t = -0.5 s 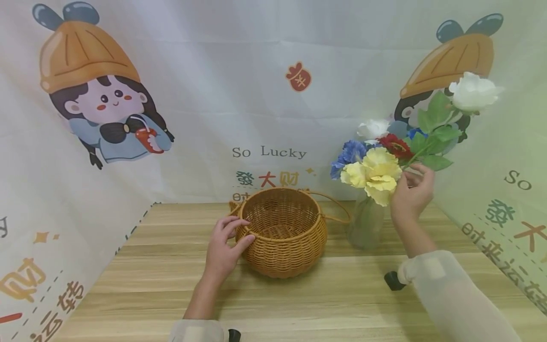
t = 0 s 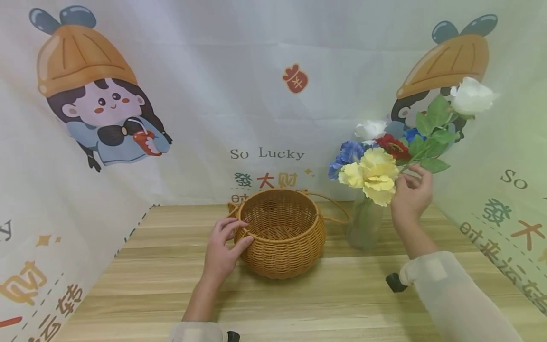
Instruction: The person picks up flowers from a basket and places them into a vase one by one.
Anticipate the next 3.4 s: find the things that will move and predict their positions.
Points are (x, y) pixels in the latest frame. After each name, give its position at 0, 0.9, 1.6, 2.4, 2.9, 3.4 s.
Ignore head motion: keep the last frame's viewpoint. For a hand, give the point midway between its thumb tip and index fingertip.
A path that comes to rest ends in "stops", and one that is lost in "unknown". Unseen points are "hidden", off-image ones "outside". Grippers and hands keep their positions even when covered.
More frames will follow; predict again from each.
white artificial rose with leafy stem: (446, 124) (437, 124) (441, 127) (454, 146) stops
right hand: (389, 171) (385, 174) (385, 174) (385, 182) (390, 188) (391, 200)

